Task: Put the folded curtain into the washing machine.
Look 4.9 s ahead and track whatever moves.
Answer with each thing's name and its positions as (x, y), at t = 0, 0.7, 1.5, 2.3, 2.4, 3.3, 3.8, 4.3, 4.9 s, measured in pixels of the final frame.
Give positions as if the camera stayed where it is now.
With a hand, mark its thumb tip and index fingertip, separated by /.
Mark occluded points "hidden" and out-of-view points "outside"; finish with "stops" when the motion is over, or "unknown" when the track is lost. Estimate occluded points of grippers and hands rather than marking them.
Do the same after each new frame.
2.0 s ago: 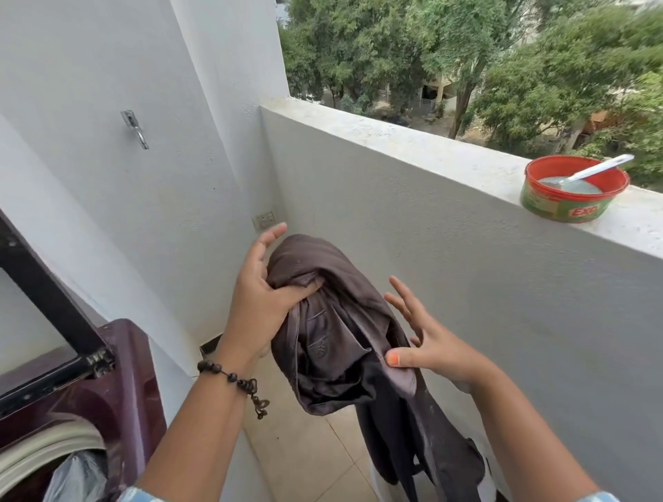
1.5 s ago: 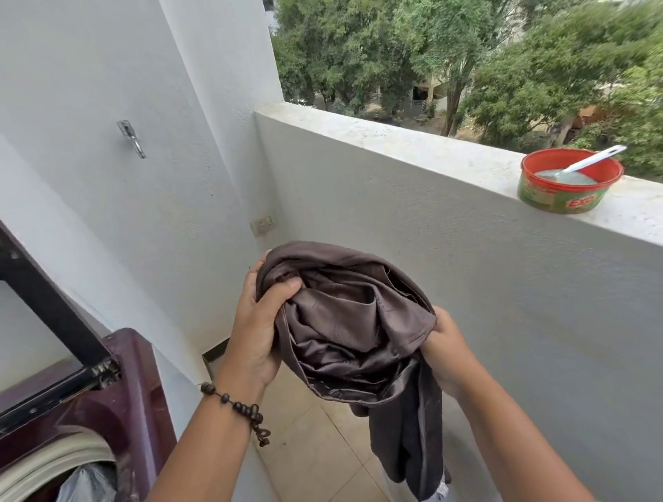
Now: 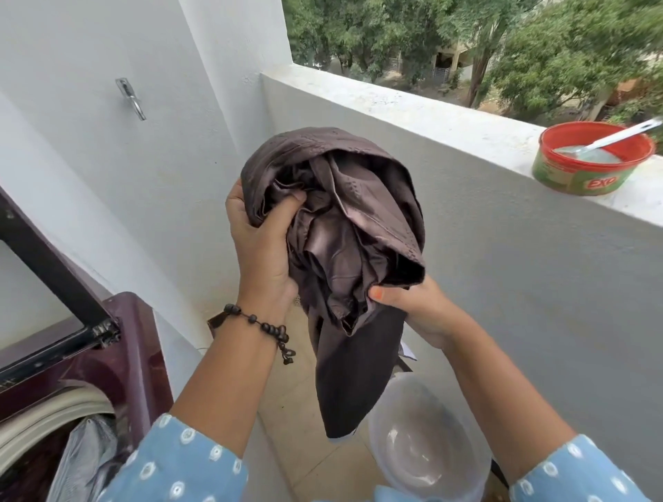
brown satin curtain: (337, 233) (359, 307) (346, 207) (339, 274) (339, 297) (331, 299) (244, 371) (134, 416) (32, 457)
left hand: (304, 197)/(272, 183) (375, 328)/(358, 175) (301, 188)/(257, 135) (286, 272)/(216, 180) (319, 317)/(263, 185) (300, 272)/(276, 231) (177, 360)/(135, 326) outside outside
right hand: (365, 306)/(362, 253) (386, 287)/(363, 247) (411, 293)/(417, 228) (366, 275)/(357, 228) (353, 281)/(334, 240) (381, 280)/(364, 228) (262, 343)/(239, 292) (20, 459)/(31, 370) outside

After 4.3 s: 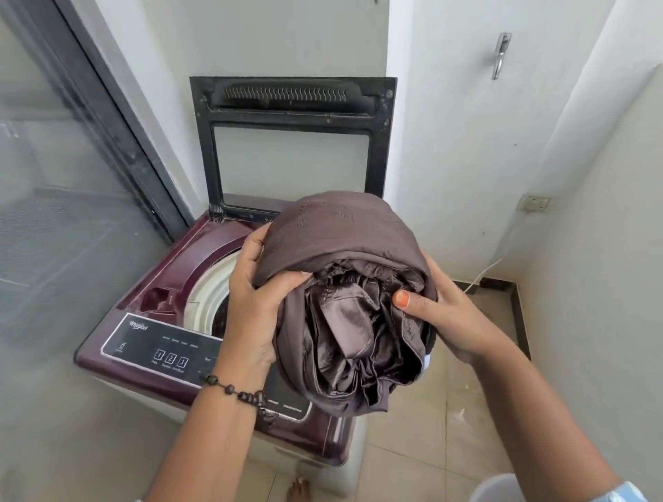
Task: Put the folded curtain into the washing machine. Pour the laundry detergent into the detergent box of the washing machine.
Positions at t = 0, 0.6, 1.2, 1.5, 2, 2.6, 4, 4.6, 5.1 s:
brown satin curtain: (344, 302) (231, 253) (254, 297) (258, 295) (271, 301) (265, 299) stops
left hand: (313, 277)/(292, 222) (188, 224)/(180, 198) (252, 297)/(251, 283) (260, 316)/(263, 287) (270, 337)/(291, 303) (278, 301)/(283, 277) (289, 217)/(271, 171) (395, 211)/(381, 148) (556, 248)/(547, 162)
right hand: (388, 300)/(387, 243) (245, 245)/(254, 214) (266, 318)/(282, 300) (261, 325)/(266, 291) (285, 336)/(290, 308) (280, 304)/(289, 277) (297, 214)/(322, 173) (399, 199)/(444, 145) (563, 232)/(655, 169)

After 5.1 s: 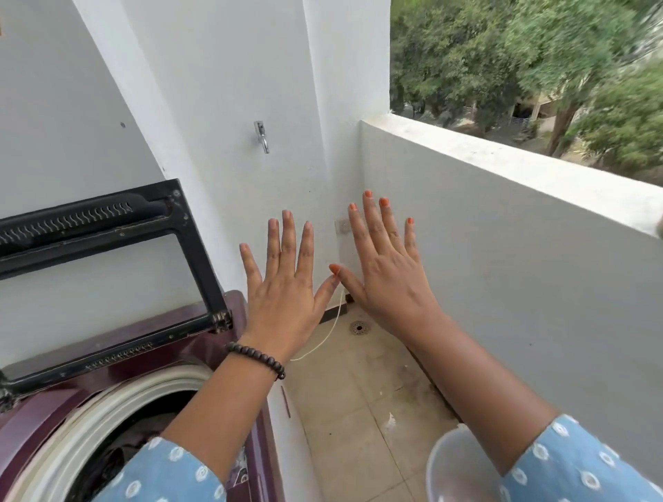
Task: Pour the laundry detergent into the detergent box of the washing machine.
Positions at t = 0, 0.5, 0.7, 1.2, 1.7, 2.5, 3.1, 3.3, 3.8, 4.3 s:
red and green detergent tub: hidden outside outside outside outside outside (519, 255) (433, 279) (254, 370) (111, 448)
clear plastic spoon: hidden outside outside outside outside outside (523, 246) (437, 265) (251, 356) (101, 436)
left hand: (337, 271)/(302, 218) (467, 255)/(443, 197) (522, 250)/(498, 190) (651, 243)/(648, 186) outside outside (435, 256)/(430, 265) (368, 275)/(387, 290) (205, 358)/(248, 361) (70, 435)/(119, 438)
right hand: (335, 260)/(355, 203) (464, 243)/(497, 187) (518, 239)/(557, 184) (653, 238)/outside outside outside (497, 285)/(560, 209) (423, 314)/(461, 226) (250, 419)/(266, 307) outside/(121, 382)

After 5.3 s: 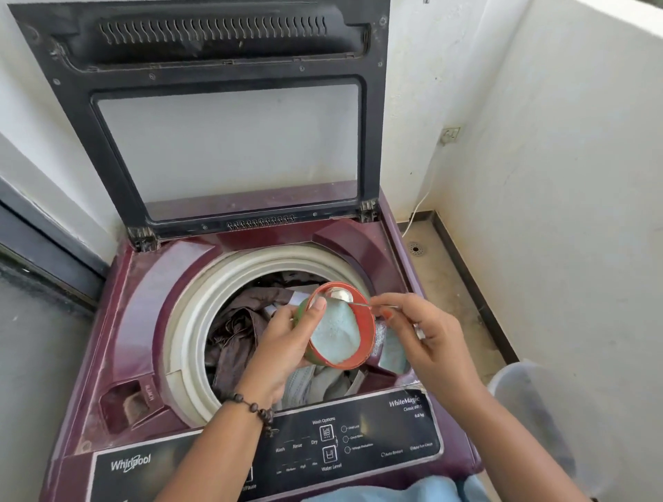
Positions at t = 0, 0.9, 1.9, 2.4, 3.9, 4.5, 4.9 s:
red and green detergent tub: (335, 326) (339, 326) (358, 335) (359, 334) (338, 332) (347, 339) (343, 336)
clear plastic spoon: (357, 303) (378, 330) (383, 333) (386, 334) (405, 350) (370, 326) (372, 346)
left hand: (325, 297)/(320, 315) (332, 300)/(322, 313) (340, 311)/(342, 323) (339, 309)/(343, 322) (319, 313)/(319, 318) (341, 312)/(329, 317) (336, 309)/(329, 317)
right hand: (390, 311)/(372, 303) (420, 340)/(399, 332) (429, 341)/(408, 334) (433, 342)/(412, 334) (422, 374)/(413, 361) (409, 348)/(386, 331) (405, 350)/(386, 345)

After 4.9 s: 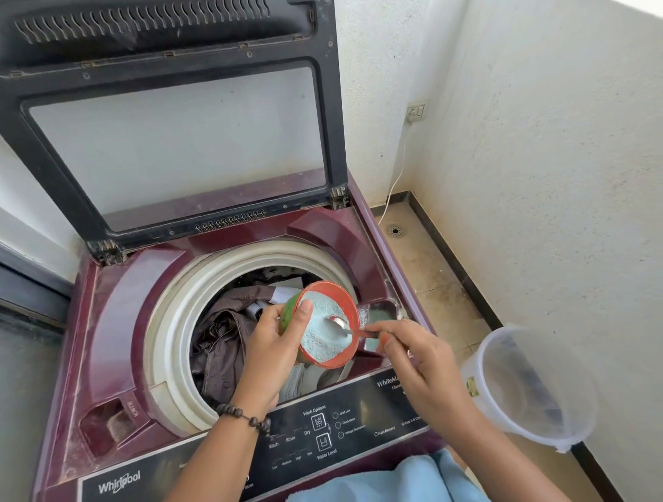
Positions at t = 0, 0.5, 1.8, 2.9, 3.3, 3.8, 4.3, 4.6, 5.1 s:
red and green detergent tub: (323, 325) (335, 325) (329, 329) (323, 335) (331, 336) (353, 332) (355, 321) (371, 320) (370, 323)
clear plastic spoon: (352, 330) (364, 329) (415, 303) (395, 325) (403, 328) (383, 316) (391, 329) stops
left hand: (312, 298)/(309, 308) (313, 302)/(319, 312) (304, 309)/(309, 318) (295, 319)/(301, 328) (306, 320)/(308, 327) (332, 311)/(330, 320) (335, 302)/(331, 309) (350, 302)/(346, 310) (346, 304)/(347, 313)
right hand: (386, 330)/(366, 328) (410, 327)/(390, 323) (467, 303)/(448, 297) (423, 342)/(409, 331) (431, 339)/(413, 331) (423, 328)/(396, 315) (427, 320)/(411, 322) (438, 323)/(419, 322) (442, 319)/(421, 319)

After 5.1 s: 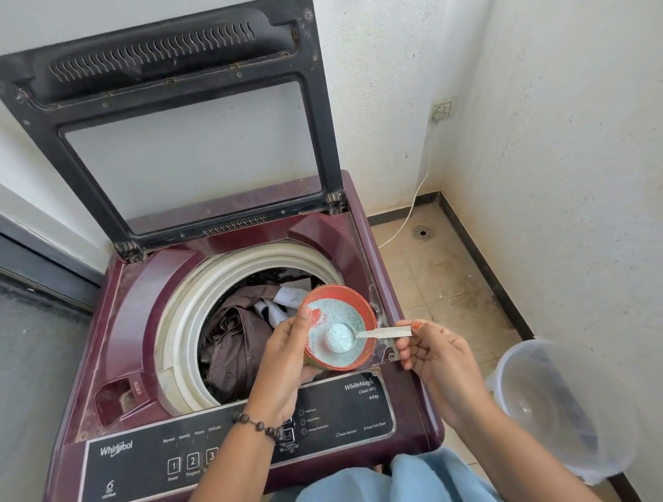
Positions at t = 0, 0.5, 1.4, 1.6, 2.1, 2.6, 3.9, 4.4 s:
red and green detergent tub: (338, 328) (341, 333) (300, 323) (297, 322) (293, 321) (293, 323) (323, 334) (310, 329)
clear plastic spoon: (366, 334) (370, 334) (386, 324) (376, 325) (360, 328) (374, 312) (340, 325) (329, 323)
left hand: (309, 309)/(321, 317) (311, 311)/(326, 319) (270, 307)/(287, 314) (266, 306)/(285, 314) (263, 305)/(280, 313) (265, 305)/(281, 315) (282, 305)/(324, 316) (260, 296)/(313, 308)
right hand: (414, 329)/(392, 327) (421, 329)/(400, 327) (430, 325)/(412, 321) (411, 327)/(393, 322) (379, 341)/(374, 331) (418, 312)/(400, 308) (303, 395)/(355, 295) (282, 383)/(341, 289)

